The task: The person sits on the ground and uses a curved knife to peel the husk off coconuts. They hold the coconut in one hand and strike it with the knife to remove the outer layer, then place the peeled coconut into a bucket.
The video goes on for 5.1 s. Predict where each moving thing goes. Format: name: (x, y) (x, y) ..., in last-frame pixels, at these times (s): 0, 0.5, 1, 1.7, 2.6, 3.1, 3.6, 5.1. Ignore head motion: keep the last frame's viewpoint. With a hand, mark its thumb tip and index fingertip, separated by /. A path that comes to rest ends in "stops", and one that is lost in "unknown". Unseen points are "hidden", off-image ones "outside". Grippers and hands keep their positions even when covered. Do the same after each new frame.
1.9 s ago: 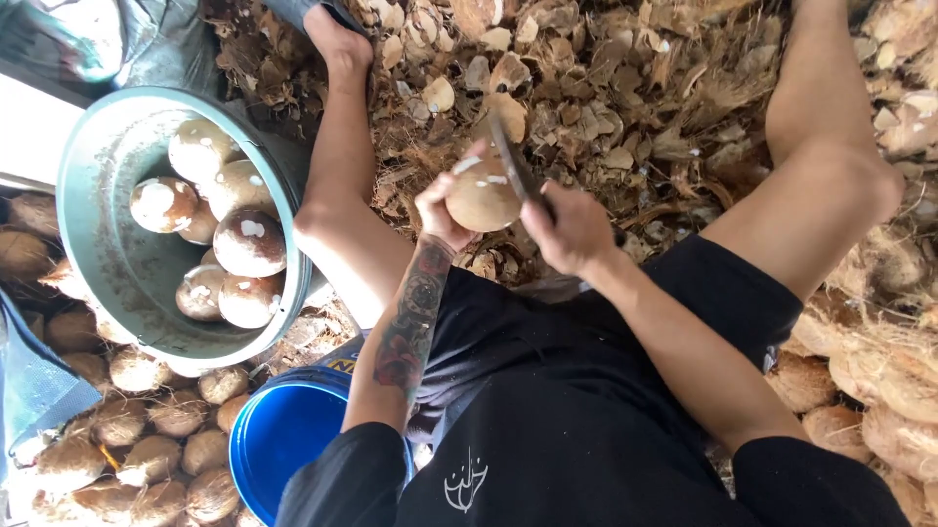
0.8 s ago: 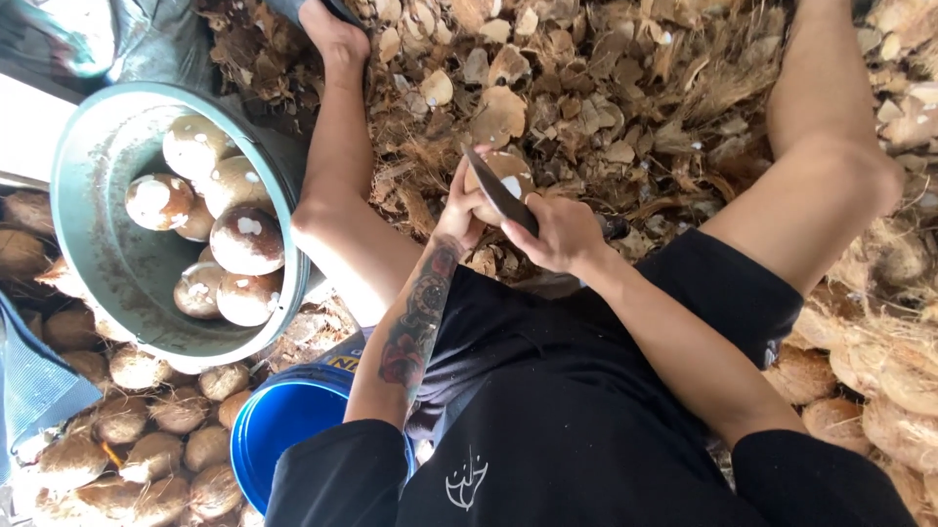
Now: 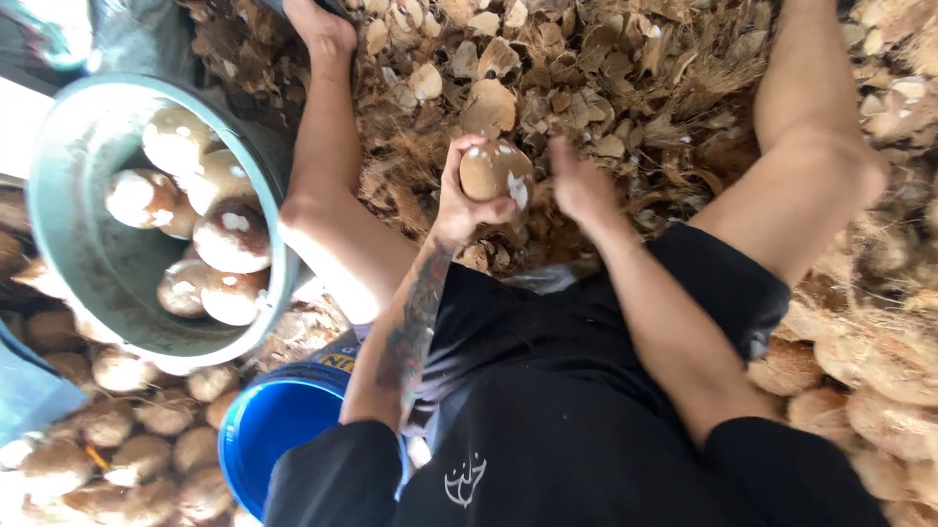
curved knife: (503, 186) (500, 198) (509, 166) (503, 192) (504, 183) (506, 185) (509, 187) (507, 165)
peeled tan coconut: (495, 176) (493, 190) (506, 179) (486, 180) (484, 182) (495, 198) (497, 183) (501, 168)
left hand: (516, 208)/(484, 138) (505, 205)/(490, 146) (534, 200)/(505, 148) (492, 185)/(470, 140) (488, 182)/(470, 141) (504, 214)/(489, 150) (509, 196)/(494, 141) (527, 186)/(489, 139)
right hand: (543, 142)/(552, 185) (504, 223)/(538, 229) (504, 184)/(535, 213) (506, 219)/(538, 228) (501, 210)/(533, 230) (584, 141)/(573, 178) (507, 208)/(545, 232) (497, 190)/(536, 213)

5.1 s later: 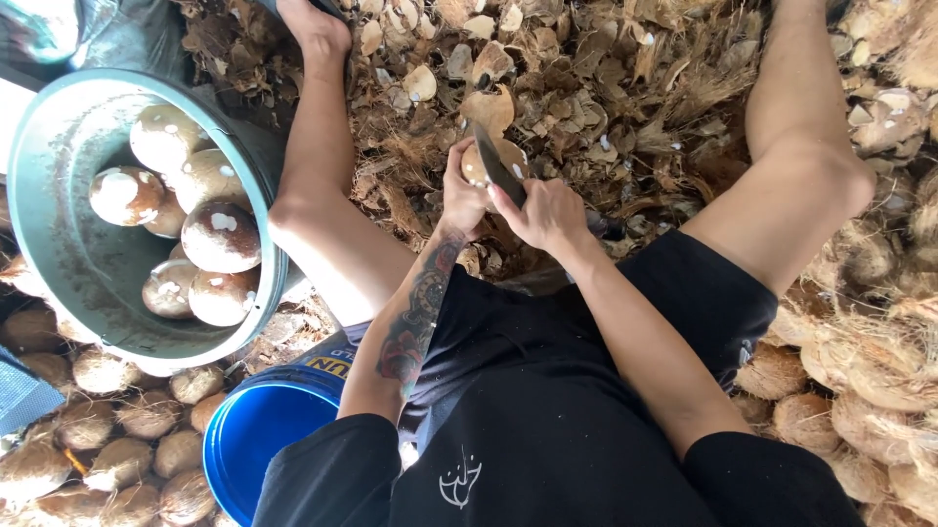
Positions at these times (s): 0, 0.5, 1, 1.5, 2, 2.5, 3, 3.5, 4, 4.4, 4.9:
curved knife: (498, 167) (495, 172) (492, 177) (489, 180) (484, 182) (545, 112) (594, 121) (565, 143) hidden hidden hidden
peeled tan coconut: (492, 170) (463, 169) (476, 180) (473, 186) (476, 180) (463, 183) (469, 177) (467, 164) (267, 141) (147, 139) (148, 135)
peeled dark brown coconut: (221, 237) (221, 237) (221, 237) (221, 237) (221, 237) (221, 237) (221, 237) (221, 237) (221, 237) (219, 233) (172, 223)
left hand: (519, 188)/(482, 140) (426, 155)/(457, 136) (484, 185)/(467, 141) (444, 198)/(443, 113) (476, 182)/(467, 141) (466, 190)/(449, 140) (431, 162)/(452, 144) (421, 138)/(458, 139) (225, 216)/(218, 183) (256, 234)/(179, 217) (188, 225)/(123, 227)
right hand: (488, 192)/(526, 216) (538, 156)/(553, 205) (491, 206)/(531, 220) (567, 140)/(564, 184) (479, 206)/(517, 226) (543, 143)/(556, 185) (578, 135)/(603, 118) (457, 193)/(473, 121) (249, 149)/(254, 89) (158, 174)/(118, 100) (171, 166)/(110, 115)

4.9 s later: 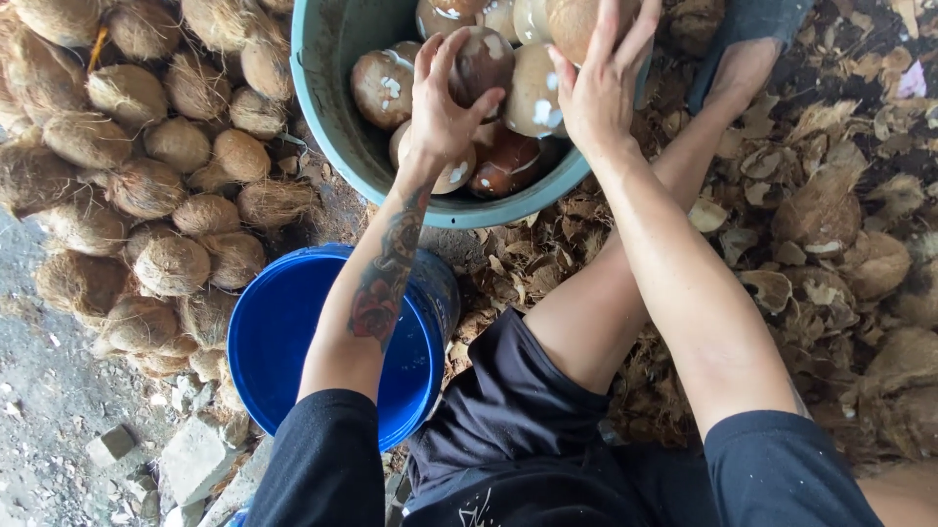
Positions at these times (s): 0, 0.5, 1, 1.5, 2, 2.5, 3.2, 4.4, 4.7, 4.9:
curved knife: hidden hidden hidden hidden hidden hidden (709, 381) (902, 505) (896, 499) (898, 495)
peeled tan coconut: (591, 21) (528, 0) outside outside (544, 31) stops
hairy coconut: hidden hidden hidden hidden hidden hidden hidden (789, 284) (808, 296) (818, 304)
peeled dark brown coconut: (479, 66) (475, 42) stops
peeled light brown coconut: (432, 158) (432, 158) (428, 168) (382, 47) outside stops
left hand: (497, 95)/(465, 32) (442, 56)/(443, 60) (455, 199)/(444, 130) (370, 60)/(337, 37) (436, 123)/(427, 106) (577, 117)/(581, 94) (743, 293)/(745, 282) (774, 310)/(803, 231) (800, 334)/(825, 269) (884, 309)/(833, 287)
right hand: (552, 45)/outside (556, 30)/(475, 8) (532, 34)/outside (551, 75)/outside (522, 110)/(519, 76) (804, 205)/(778, 205) (660, 415)/(664, 428) (886, 514)/(884, 516) (879, 506)/(876, 505) (881, 503)/(880, 505)

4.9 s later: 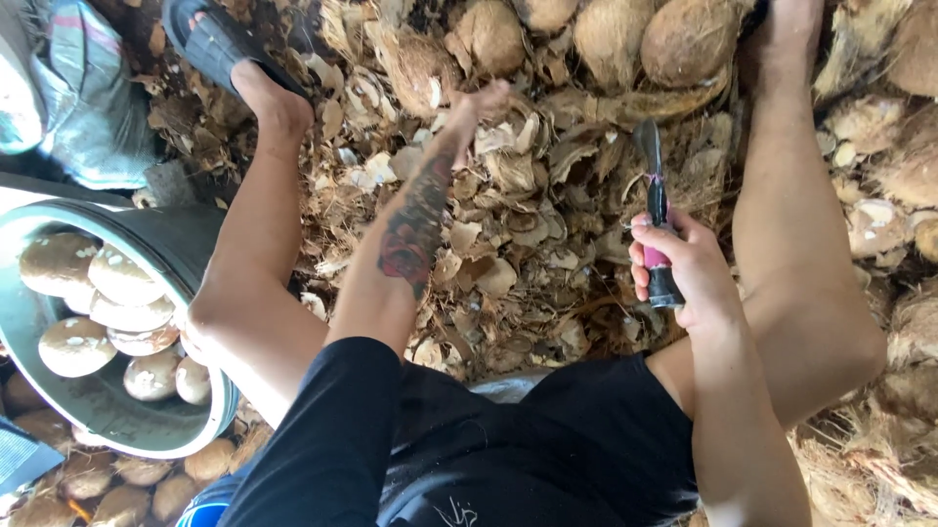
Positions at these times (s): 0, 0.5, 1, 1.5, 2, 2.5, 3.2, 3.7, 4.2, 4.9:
curved knife: (655, 193) (663, 219) (579, 371) (357, 473) outside outside outside (466, 335) (405, 495) (405, 495)
hairy coconut: (501, 114) (506, 119) (389, 200) (392, 252) (393, 252) (398, 251) (395, 248) (396, 249) (398, 286) (449, 377)
tuft of coconut husk: hidden hidden (459, 230) (443, 246) hidden hidden hidden (456, 234) (461, 281) (475, 350)
left hand: (501, 79)/(500, 85) (531, 134)/(484, 94) (304, 182)/(366, 152) (328, 248)/(367, 225) (341, 252)/(355, 231) (347, 251)/(363, 230) (345, 252)/(367, 231) (347, 260)/(365, 238) (355, 294)/(391, 262) (458, 386)/(474, 359)
right hand: (632, 229)/(637, 229) (633, 235)/(641, 235) (567, 307)/(568, 313) (444, 349)/(449, 365) (447, 382)/(469, 394) (445, 487)/(478, 472) (458, 363)/(472, 363) (502, 293)/(515, 278) (419, 329)/(456, 249) (432, 346)/(450, 352)

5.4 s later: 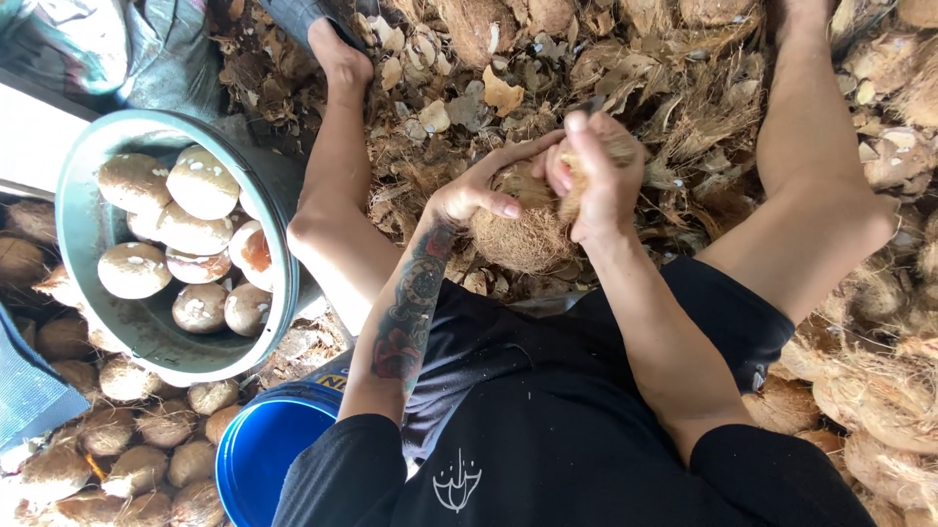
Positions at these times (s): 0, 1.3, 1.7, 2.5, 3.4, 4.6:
curved knife: (586, 111) (586, 111) (586, 111) (540, 161) (514, 259) (490, 246)
hairy coconut: (520, 222) (503, 212) (478, 209) (462, 172) (461, 187) (461, 192)
left hand: (520, 222)/(568, 142) (473, 192)/(498, 152) (441, 176)/(471, 172) (413, 166)/(450, 153) (421, 173)/(449, 166) (431, 179)/(457, 173)
right hand: (577, 122)/(573, 152) outside/(764, 37) (629, 136)/(649, 112) (554, 250)/(557, 237) (522, 301)/(530, 307) (526, 297)/(539, 306)

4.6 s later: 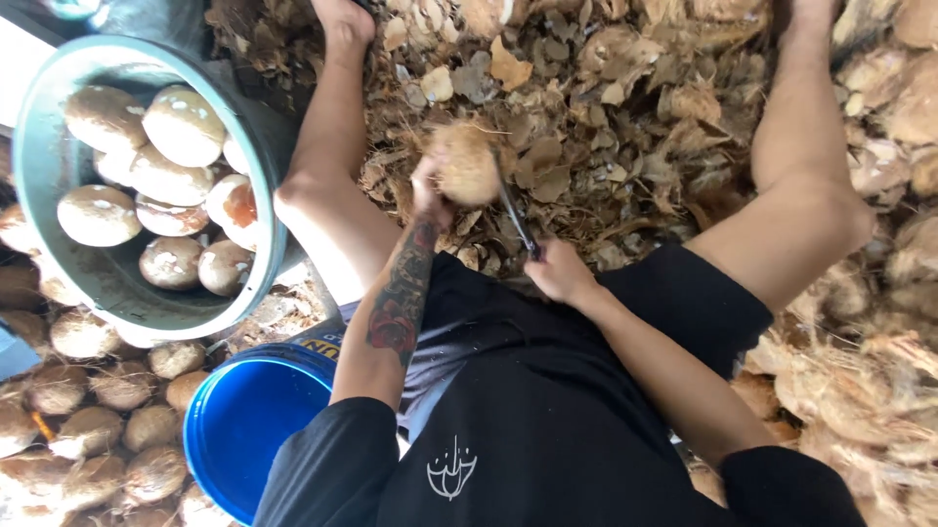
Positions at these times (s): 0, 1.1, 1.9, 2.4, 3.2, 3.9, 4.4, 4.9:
curved knife: (511, 205) (554, 176) (618, 162) (558, 191) (652, 154) (709, 223) (508, 203) (737, 384)
left hand: (435, 145)/(461, 143) (440, 138)/(473, 138) (424, 144)/(452, 130) (410, 145)/(445, 130) (408, 140)/(450, 130) (419, 135)/(455, 125) (430, 135)/(463, 131) (438, 145)/(463, 138)
right hand: (527, 271)/(539, 281) (532, 283)/(541, 282) (561, 290)/(572, 295) (560, 265)/(567, 277) (576, 264)/(584, 273) (571, 289)/(577, 303) (540, 276)/(555, 280) (537, 262)/(540, 264)

